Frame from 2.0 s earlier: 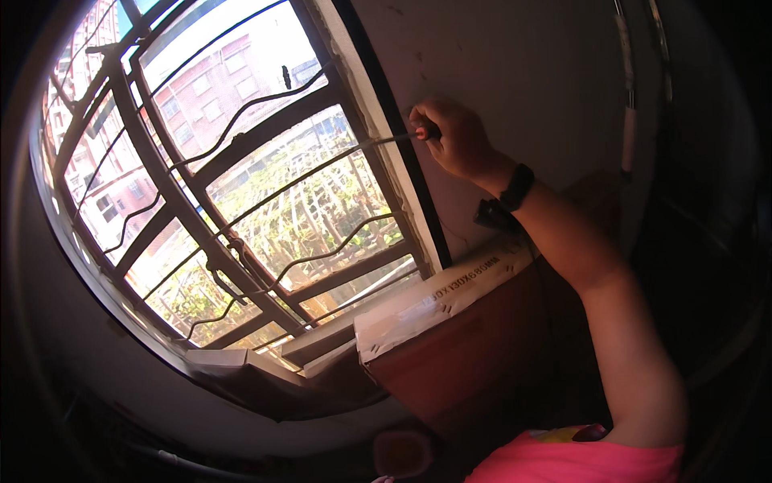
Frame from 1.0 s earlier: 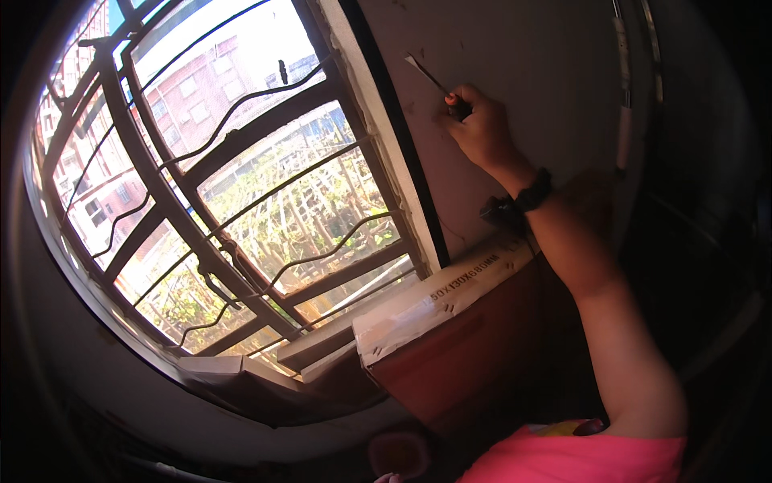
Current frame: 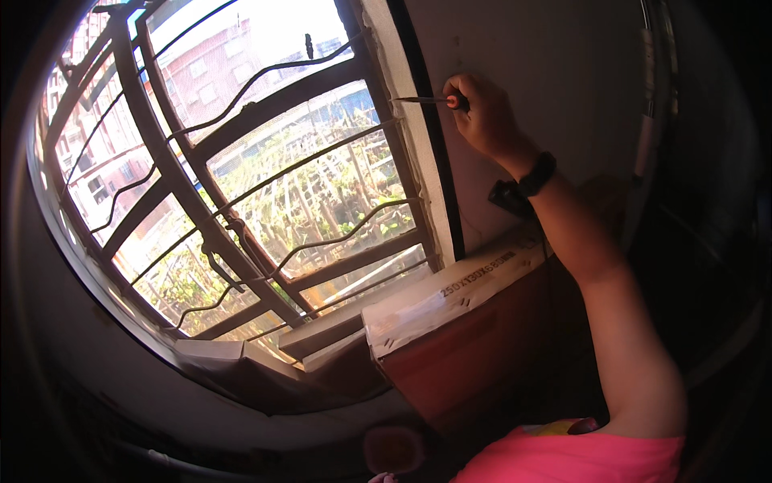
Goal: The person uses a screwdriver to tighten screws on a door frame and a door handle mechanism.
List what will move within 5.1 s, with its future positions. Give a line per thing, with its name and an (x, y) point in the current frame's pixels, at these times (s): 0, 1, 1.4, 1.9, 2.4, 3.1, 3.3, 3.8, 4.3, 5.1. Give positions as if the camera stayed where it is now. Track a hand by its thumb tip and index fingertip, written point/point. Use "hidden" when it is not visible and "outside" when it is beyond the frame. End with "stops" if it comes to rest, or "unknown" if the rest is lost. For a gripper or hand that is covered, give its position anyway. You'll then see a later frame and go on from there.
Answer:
screwdriver with black and orange handle: (448, 101) (452, 79) (496, 87) (475, 104) (458, 108) (490, 96) (484, 94) (476, 95) (510, 95) (500, 95)
left hand: (390, 476)/(388, 474) (385, 473)/(384, 470) (389, 472)/(387, 468) (391, 473)/(389, 470) (389, 471)/(387, 469) (390, 466)/(388, 464) (389, 470)/(387, 467) (391, 461)/(389, 458) (397, 465)/(395, 461) (388, 463)/(388, 460)
right hand: (452, 102)/(453, 93) (457, 79)/(464, 70) (490, 97)/(496, 93) (469, 118)/(476, 111) (465, 114)/(475, 107) (479, 110)/(483, 105) (470, 111)/(478, 105) (477, 110)/(485, 110) (504, 102)/(516, 100) (484, 116)/(490, 118)

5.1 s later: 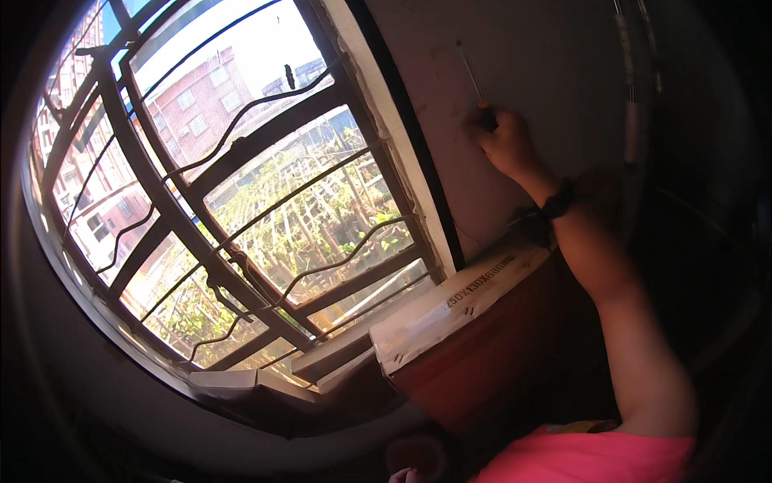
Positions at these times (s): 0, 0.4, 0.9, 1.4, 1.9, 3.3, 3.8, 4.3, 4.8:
screwdriver with black and orange handle: (481, 103) (470, 97) (461, 104) (478, 100) (477, 108) (489, 84) (480, 100) (468, 106) (491, 73)
right hand: (468, 125)/(475, 126) (458, 125)/(469, 120) (456, 126)/(470, 136) (468, 125)/(480, 130) (460, 131)/(477, 140) (473, 106)/(480, 118) (463, 127)/(473, 119) (465, 119)/(469, 113) (469, 95)/(480, 113)

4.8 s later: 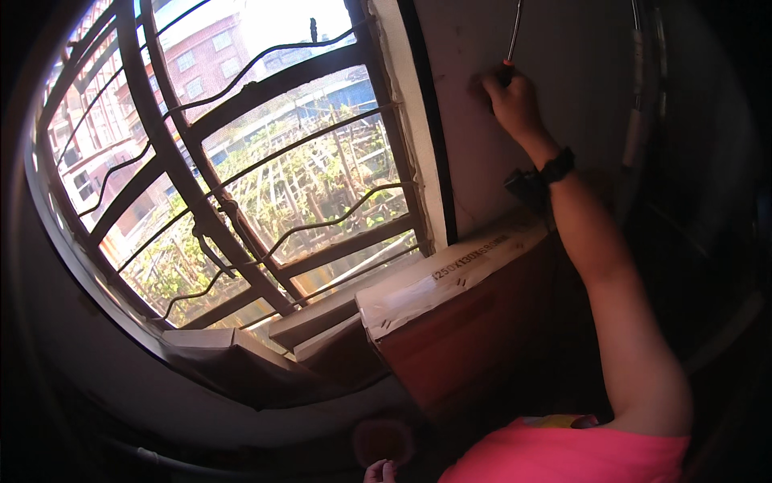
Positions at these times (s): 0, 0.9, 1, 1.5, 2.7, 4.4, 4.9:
screwdriver with black and orange handle: (508, 59) (480, 109) (478, 108) (516, 56) (461, 63) hidden hidden
left hand: (388, 464)/(386, 461) (386, 461)/(383, 460) (386, 461)/(383, 460) (386, 458)/(384, 456) (374, 457)/(374, 455) (381, 470)/(378, 464) (379, 467)/(379, 463)
right hand: (483, 75)/(490, 95) (477, 95)/(473, 88) (476, 93)/(473, 87) (485, 64)/(478, 73) (455, 71)/(459, 65) unknown

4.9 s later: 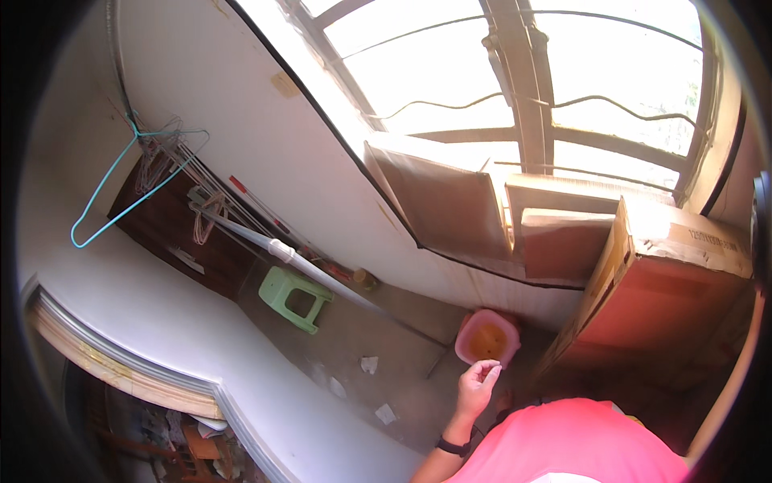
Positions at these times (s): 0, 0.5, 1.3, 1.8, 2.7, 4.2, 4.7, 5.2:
left hand: (497, 368)/(499, 364) (494, 368)/(495, 362) (530, 349)/(533, 344) (624, 393)/(624, 393) unknown

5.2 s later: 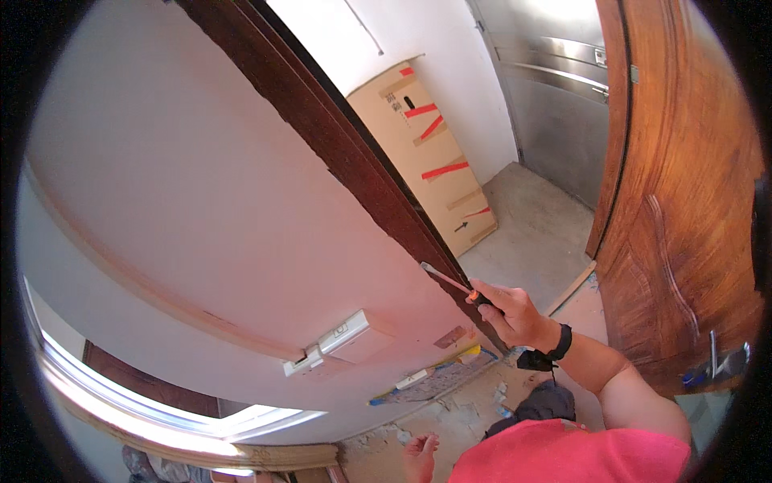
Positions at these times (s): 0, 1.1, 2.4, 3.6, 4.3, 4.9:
screwdriver with black and orange handle: (469, 293) (596, 348) hidden (728, 333) (688, 305) (694, 308)
brown wooden door with metal handle: (688, 205) (688, 205) (743, 274) (746, 195) (660, 170) (694, 166)
left hand: (429, 439)/(434, 438) (438, 423)/(438, 415) (554, 424)/(554, 421) outside (577, 400)/(575, 391) (614, 355)/(612, 354)
right hand: (487, 310)/(477, 282) (596, 363)/(599, 352) unknown

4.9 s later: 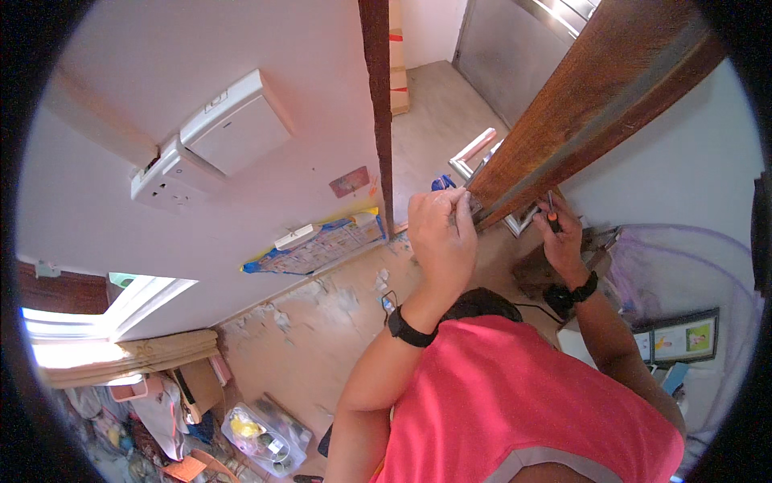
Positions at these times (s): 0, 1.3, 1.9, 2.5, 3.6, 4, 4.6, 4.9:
screwdriver with black and orange handle: (552, 215) (563, 233) (563, 234) (569, 240) (594, 309) (576, 335) (597, 338) (603, 336)
brown wooden door with metal handle: (579, 109) (594, 150) (593, 153) (596, 161) (591, 216) (617, 253) stops
left hand: (465, 197)/(462, 194) (473, 204)/(471, 195) (465, 206)/(462, 201) (478, 216)/(476, 203) (513, 243)/(511, 229) (517, 251)/(520, 242) (530, 274)/(530, 266) (539, 279)/(539, 268)
right hand: (537, 218)/(540, 206) (544, 226)/(553, 226) (543, 224)/(555, 225) (549, 229)/(561, 235) (568, 313)/(572, 301) (559, 343)/(564, 325) (606, 374)/(611, 349) (613, 368)/(619, 348)

